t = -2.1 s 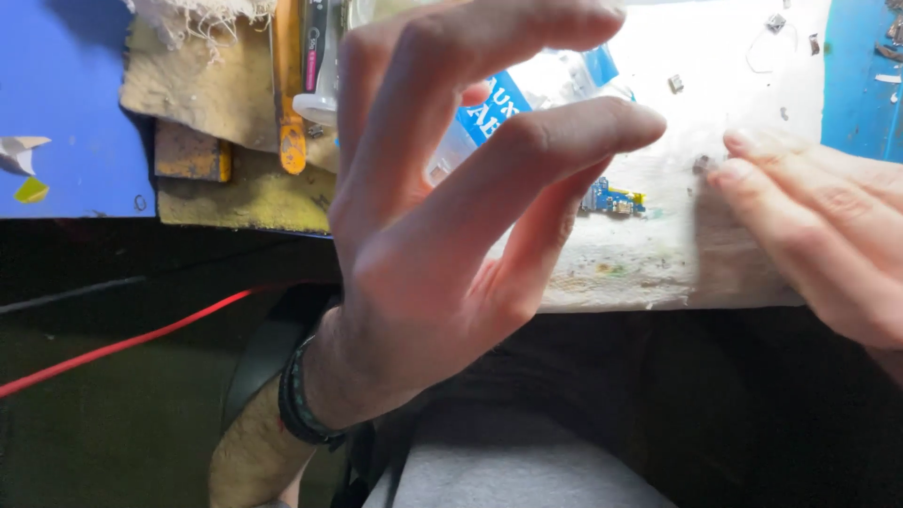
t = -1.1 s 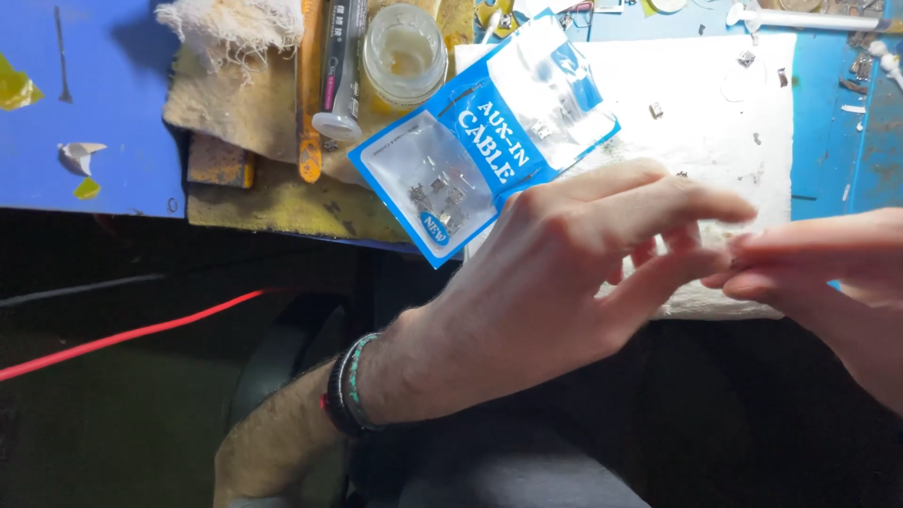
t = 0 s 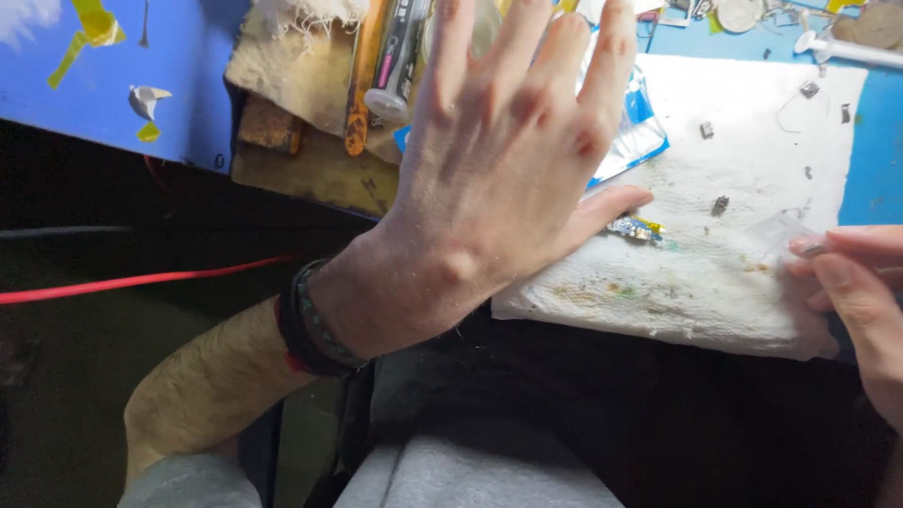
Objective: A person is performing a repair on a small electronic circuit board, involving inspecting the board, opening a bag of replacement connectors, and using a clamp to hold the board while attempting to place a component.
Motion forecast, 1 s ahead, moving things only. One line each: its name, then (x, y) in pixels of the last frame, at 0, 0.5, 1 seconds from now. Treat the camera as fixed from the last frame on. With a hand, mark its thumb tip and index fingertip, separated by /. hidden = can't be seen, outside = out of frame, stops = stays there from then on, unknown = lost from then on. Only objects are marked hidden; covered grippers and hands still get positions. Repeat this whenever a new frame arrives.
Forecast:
blue AUX-IN cable pouch: (621, 134) (672, 131) (636, 205)
left hand: (650, 189)/outside (700, 192)/outside (694, 303)/(653, 92)
right hand: (834, 255)/(827, 232) (829, 249)/(827, 228) (741, 171)/(772, 139)

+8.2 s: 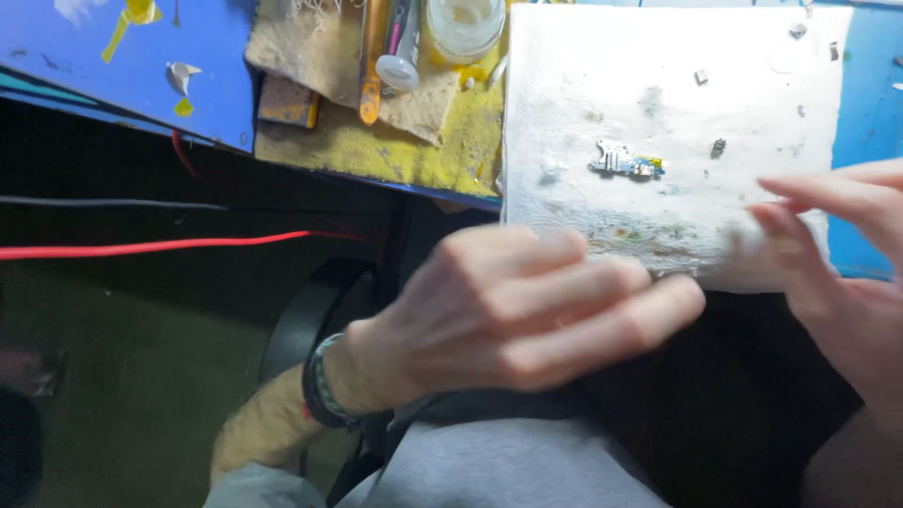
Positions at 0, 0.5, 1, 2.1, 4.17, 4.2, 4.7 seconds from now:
small blue circuit board: (628, 162) (636, 148) (623, 167) (623, 167) (676, 150) stops
left hand: (645, 292)/(684, 293) (528, 102)/(513, 115) (549, 12)/(570, 14) outside/(604, 61) (667, 115)/(658, 97) (666, 114)/(657, 97) (643, 78)/(660, 101)
right hand: (737, 202)/(752, 175) (656, 158)/(669, 147) (874, 98)/(889, 69) (856, 24)/(886, 29) unknown

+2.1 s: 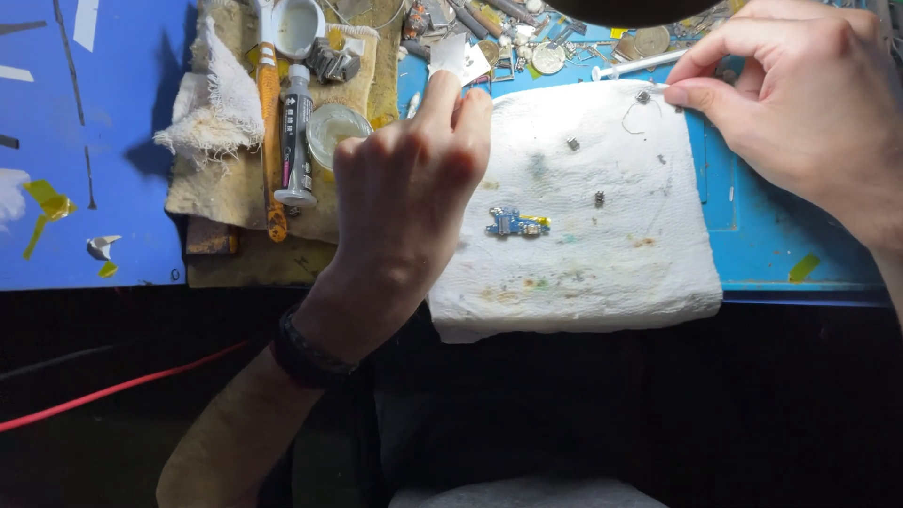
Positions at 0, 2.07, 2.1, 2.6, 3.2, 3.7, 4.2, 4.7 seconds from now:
small blue circuit board: (516, 224) (545, 210) (546, 209) (544, 208) (544, 196) (556, 198) (547, 206) (528, 187)
left hand: (414, 102)/(450, 160) (522, 187)/(500, 179) (521, 186)/(499, 180) (489, 164)/(503, 183) (541, 208)/(530, 174) (558, 225)/(559, 207) (554, 227)/(557, 218) (539, 198)/(539, 185)

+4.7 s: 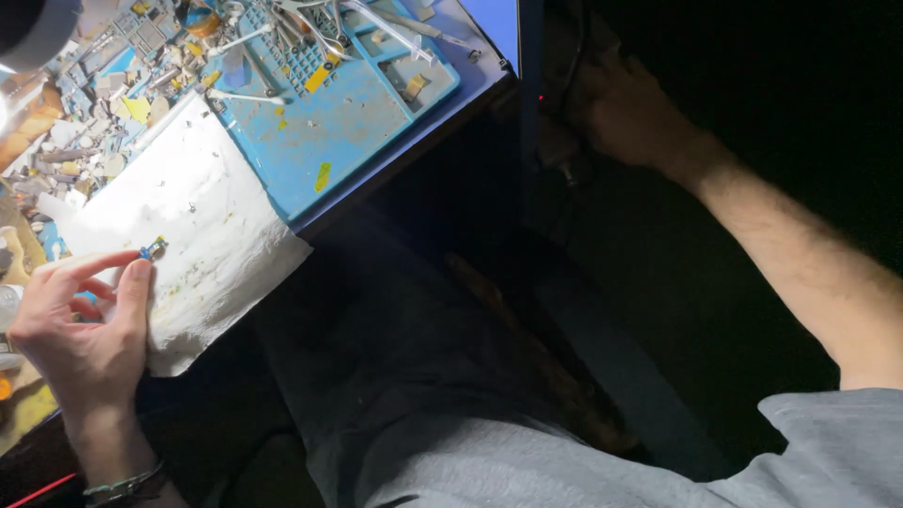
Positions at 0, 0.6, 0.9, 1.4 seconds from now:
right hand: (583, 129)/(569, 114) (591, 125)/(577, 112) (588, 125)/(591, 121) (581, 119)/(591, 124)

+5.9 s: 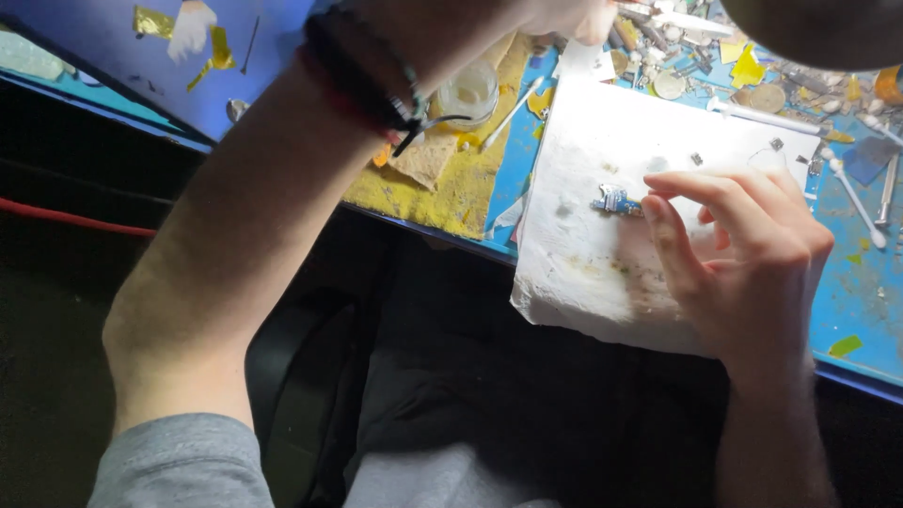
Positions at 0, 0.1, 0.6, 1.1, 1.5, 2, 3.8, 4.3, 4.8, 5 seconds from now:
small blue circuit board: (621, 202) (616, 199) (734, 202) (728, 252) (680, 262) (678, 270) hidden (668, 253) stops
metal spring-loaded PCB clamp: hidden (597, 33) (688, 232) (644, 184) (640, 189) (638, 196) (627, 245) (628, 246) (624, 235) (625, 231)
left hand: (535, 32)/(562, 67) (537, 65)/(555, 96) (679, 206)/(650, 234) (631, 218)/(636, 174) (606, 164)/(619, 112) (630, 138)/(614, 176) (624, 389)/(644, 183) (640, 375)/(640, 183) (639, 325)/(631, 197) (654, 342)/(635, 200)
right hand: (652, 190)/(652, 193) (638, 196)/(643, 186) (768, 220)/(763, 197) (759, 269)/(768, 255) (714, 269)/(712, 258) (689, 283)/(702, 247) unknown

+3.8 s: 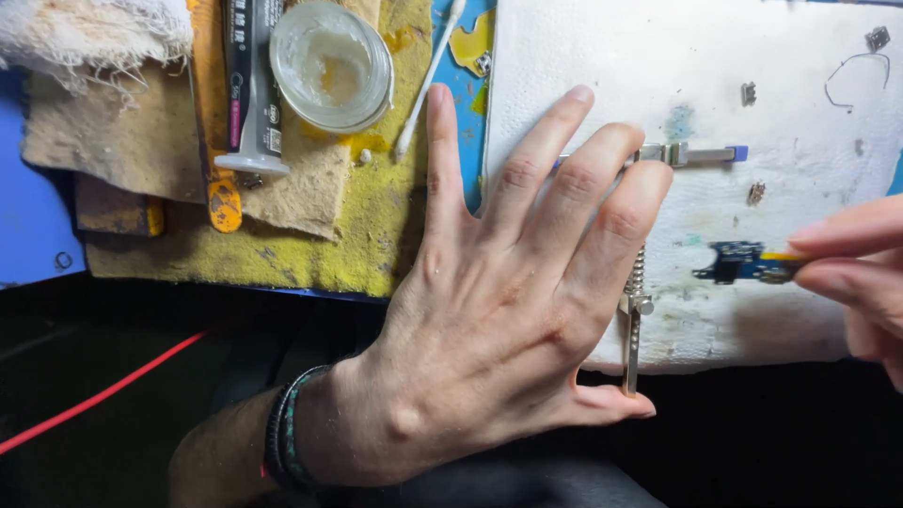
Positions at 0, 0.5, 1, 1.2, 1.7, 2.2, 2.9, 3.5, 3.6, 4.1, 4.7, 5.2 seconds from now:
small blue circuit board: hidden (702, 260) (702, 260) (702, 260) (702, 260) (698, 259) (723, 218) (715, 110) (706, 109) (681, 141) (683, 130) (676, 121)
metal spring-loaded PCB clamp: (636, 254) (638, 258) (633, 251) (634, 252) (636, 237) (632, 235) (632, 225) (630, 215) stops
left hand: (645, 424)/(659, 160) (665, 409)/(653, 159) (664, 370)/(641, 190) (688, 401)/(647, 196) (693, 394)/(638, 191) (646, 283)/(697, 63) (575, 81)/(606, 125) (577, 88)/(633, 88) (588, 89)/(642, 67) (651, 124)/(674, 99) (623, 91)/(657, 95) (638, 121)/(650, 78)

